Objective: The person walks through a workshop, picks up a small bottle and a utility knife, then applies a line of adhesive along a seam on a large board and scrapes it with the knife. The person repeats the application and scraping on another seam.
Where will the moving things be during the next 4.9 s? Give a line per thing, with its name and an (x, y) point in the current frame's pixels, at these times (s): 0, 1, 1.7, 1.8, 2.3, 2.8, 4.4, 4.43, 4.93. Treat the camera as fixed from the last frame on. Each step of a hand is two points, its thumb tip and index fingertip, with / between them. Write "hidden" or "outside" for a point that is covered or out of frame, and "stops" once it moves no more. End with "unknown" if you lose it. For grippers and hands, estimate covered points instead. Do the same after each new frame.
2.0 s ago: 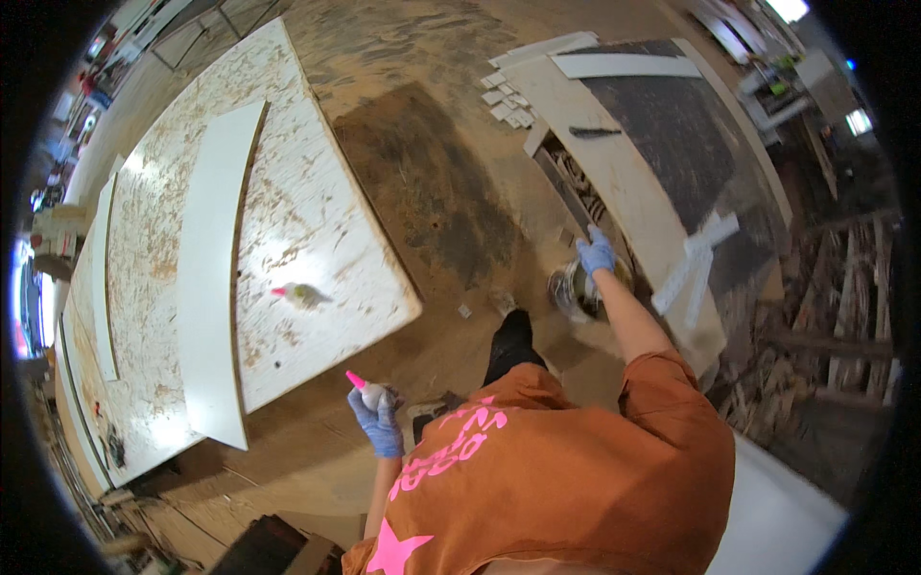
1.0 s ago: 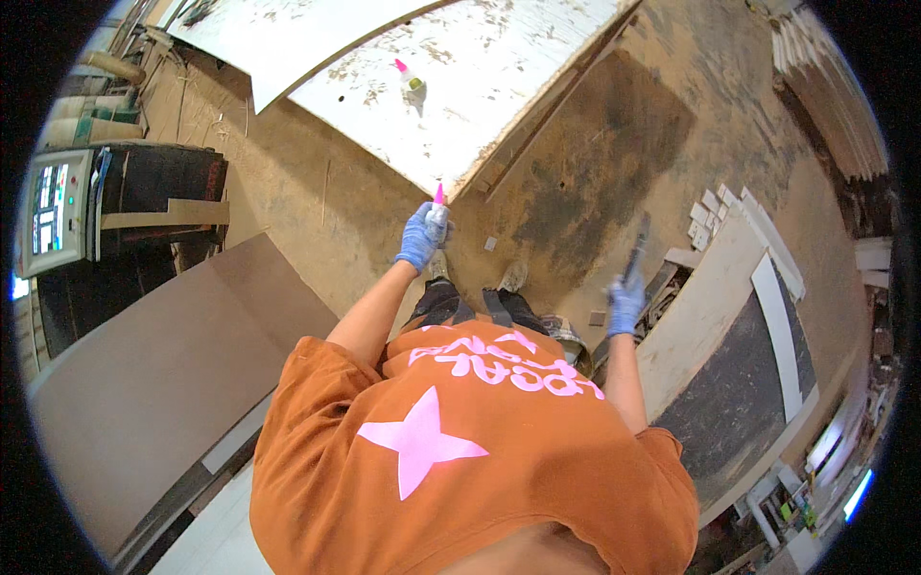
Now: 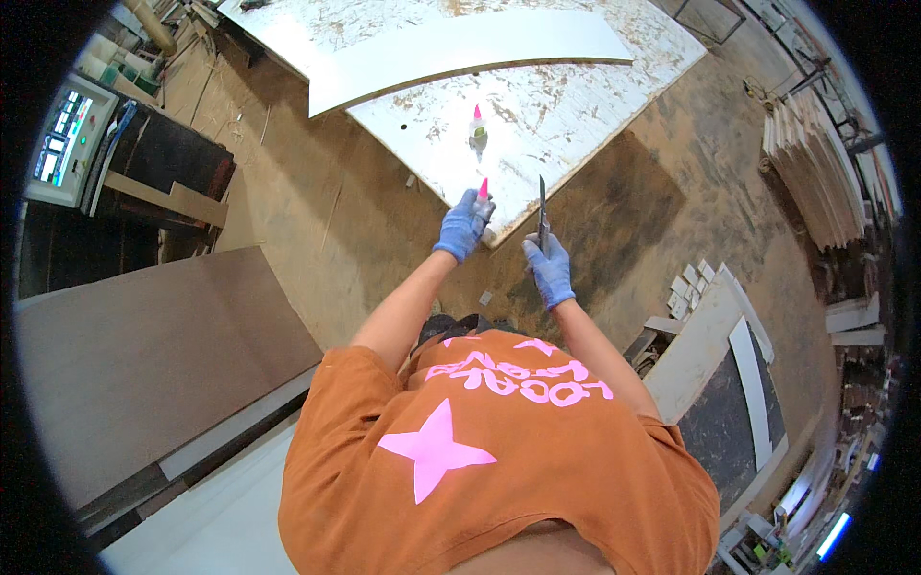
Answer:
small white glue bottle: (482, 208) (482, 250) (484, 253) (482, 253) (482, 252) (480, 253) (410, 250) (404, 250) (256, 246)
metal utility knife: (543, 218) (542, 224) (508, 259) (509, 259) (509, 259) (500, 257) (520, 267) (513, 270) (332, 240)
left hand: (491, 209)/(486, 204) (491, 249)/(491, 250) (490, 252)/(486, 258) (489, 252)/(486, 256) (488, 255)/(485, 250) (486, 252)/(485, 256) (417, 249)/(420, 247) (410, 249)/(414, 246) (261, 243)/(259, 233)
right hand: (525, 242)/(528, 241) (534, 231)/(546, 232) (509, 274)/(527, 273) (509, 273)/(528, 272) (510, 275)/(528, 271) (501, 276)/(518, 280) (511, 279)/(521, 278) (505, 283)/(515, 274) (353, 249)/(364, 255)

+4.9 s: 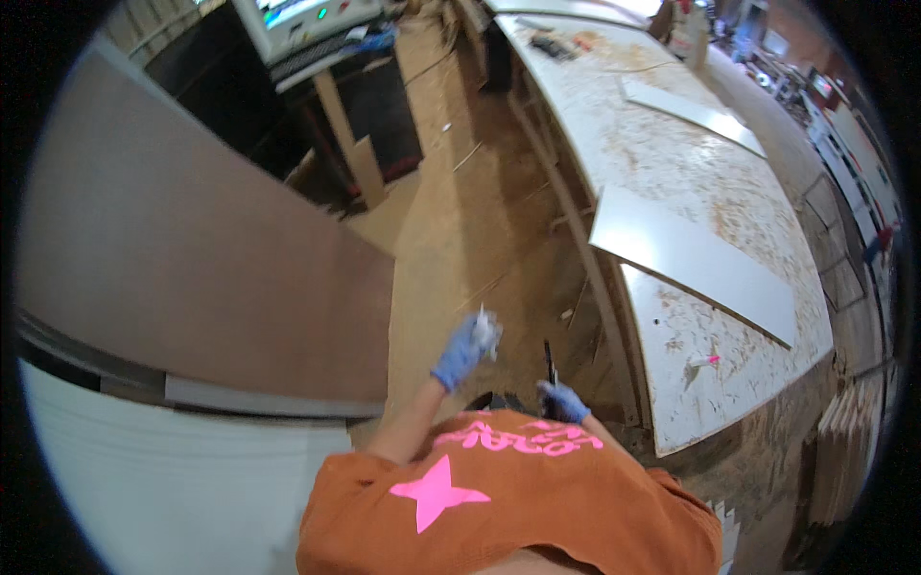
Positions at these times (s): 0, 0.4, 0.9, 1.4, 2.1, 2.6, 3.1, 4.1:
small white glue bottle: (485, 331) (437, 207) (424, 113) (416, 87) (466, 39) (445, 26) (435, 10) outside
metal utility knife: (551, 377) (522, 285) (496, 166) (470, 113) (486, 51) (450, 21) (433, 7) outside
left hand: (496, 336)/(494, 319) (446, 207)/(444, 193) (428, 115)/(425, 109) (418, 82)/(421, 83) (469, 38)/(470, 39) (447, 25)/(448, 27) (437, 11)/(437, 11) outside
right hand: (541, 380)/(543, 389) (511, 288)/(513, 295) (487, 169)/(492, 177) (467, 114)/(468, 117) (486, 49)/(482, 52) (451, 24)/(447, 26) (439, 7)/(440, 9) outside

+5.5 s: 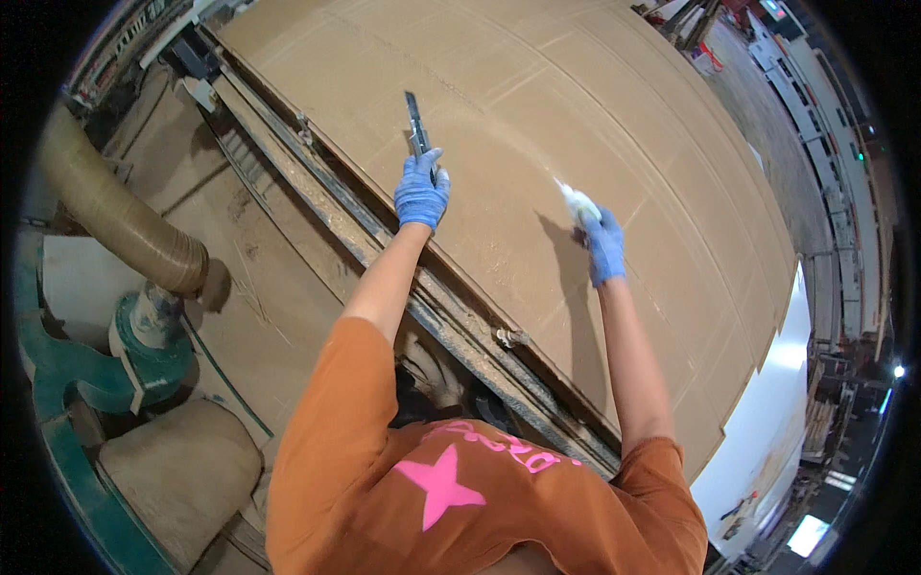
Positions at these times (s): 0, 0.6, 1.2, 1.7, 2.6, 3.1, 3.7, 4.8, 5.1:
small white glue bottle: (581, 207) (519, 125) (520, 124) (533, 134) (537, 137) (533, 131) (543, 142) (557, 154) (555, 151)
right hand: (583, 213)/(582, 208) (517, 127)/(525, 125) (516, 122)/(524, 121) (528, 133)/(537, 131) (531, 136)/(540, 136) (527, 131)/(537, 131) (539, 141)/(546, 141) (553, 153)/(561, 152) (551, 152)/(560, 152)

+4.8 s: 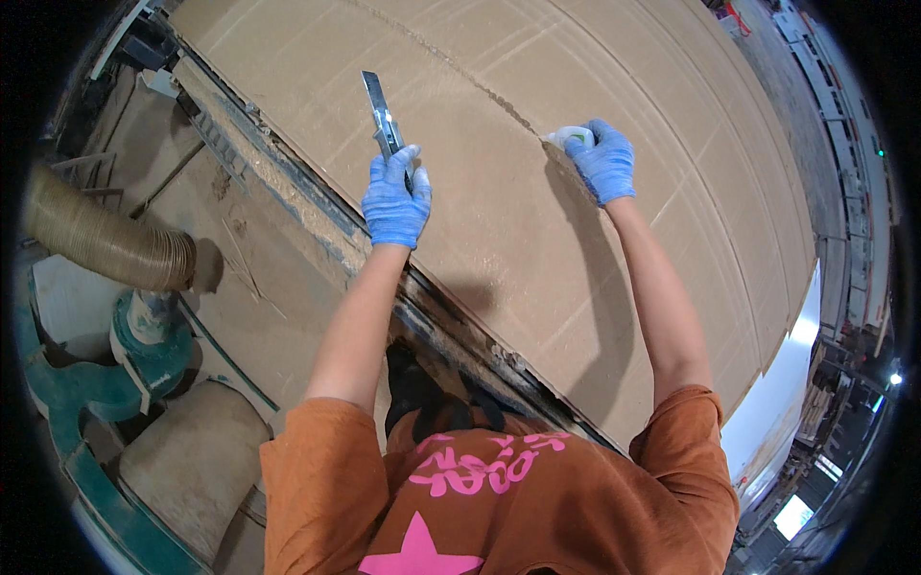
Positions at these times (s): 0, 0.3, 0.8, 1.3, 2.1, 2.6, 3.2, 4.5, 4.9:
small white glue bottle: (573, 138) (570, 134) (575, 141) (583, 150) (603, 170) (602, 173) (609, 178) (611, 351) (646, 377)
metal utility knife: (386, 128) (388, 128) (387, 128) (388, 128) (387, 129) (387, 128) (388, 129) (396, 129) (397, 146)
left hand: (421, 170)/(414, 147) (421, 171)/(415, 149) (421, 169)/(416, 148) (420, 170)/(415, 148) (420, 167)/(414, 147) (419, 167)/(413, 147) (419, 167)/(412, 146) (400, 153)/(392, 132) (400, 166)/(386, 145)
right hand: (567, 138)/(577, 135) (565, 135)/(575, 133) (570, 140)/(581, 142) (577, 149)/(588, 149) (594, 167)/(604, 168) (594, 171)/(604, 173) (601, 176)/(611, 176) (589, 339)/(599, 330) (616, 359)/(625, 341)

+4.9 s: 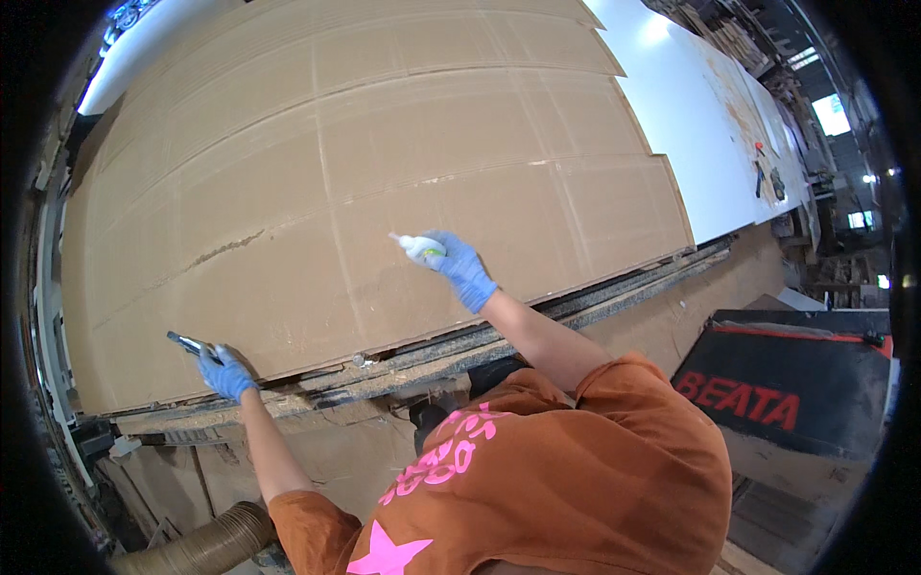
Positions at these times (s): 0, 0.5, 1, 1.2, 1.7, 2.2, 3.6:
small white glue bottle: (424, 250) (410, 238) (436, 243) stops
left hand: (219, 347)/(205, 346) (305, 383)/(279, 388) (377, 404)/(347, 401) (375, 404)/(345, 402) (400, 423)/(376, 426) (439, 441)/(425, 443) (340, 449)/(332, 455)
right hand: (427, 261)/(422, 240) (411, 240)/(410, 226) (437, 240)/(437, 226) (441, 243)/(439, 225) (490, 284)/(489, 273) (403, 410)/(393, 407) (308, 420)/(294, 410)

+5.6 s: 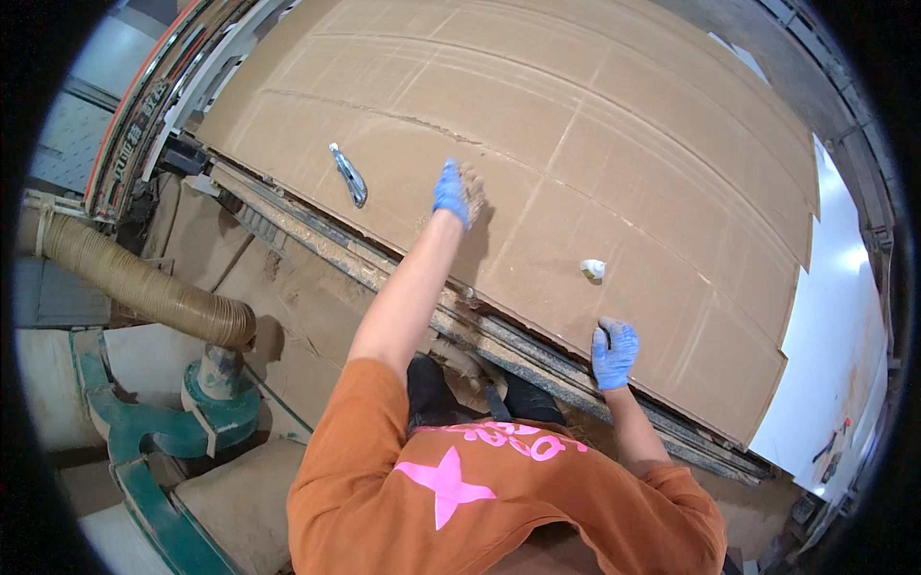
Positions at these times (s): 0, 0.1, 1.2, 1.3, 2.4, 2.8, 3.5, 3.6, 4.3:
handful of sawdust: (472, 187) (486, 176) (500, 165) (502, 166) (557, 180) (568, 185) (624, 223) (626, 225) hidden
left hand: (445, 161)/(462, 169) (462, 148)/(482, 155) (509, 174)/(489, 141) (512, 174)/(492, 142) (586, 225)/(592, 192) (507, 200)/(499, 167) (496, 198)/(489, 165) stops
right hand: (600, 329)/(604, 322) (599, 331)/(604, 323) (601, 335)/(603, 327) (600, 335)/(603, 327) (599, 337)/(602, 332) (642, 306)/(640, 303) (623, 270)/(636, 237) (622, 267)/(639, 234) (677, 342)/(709, 337)

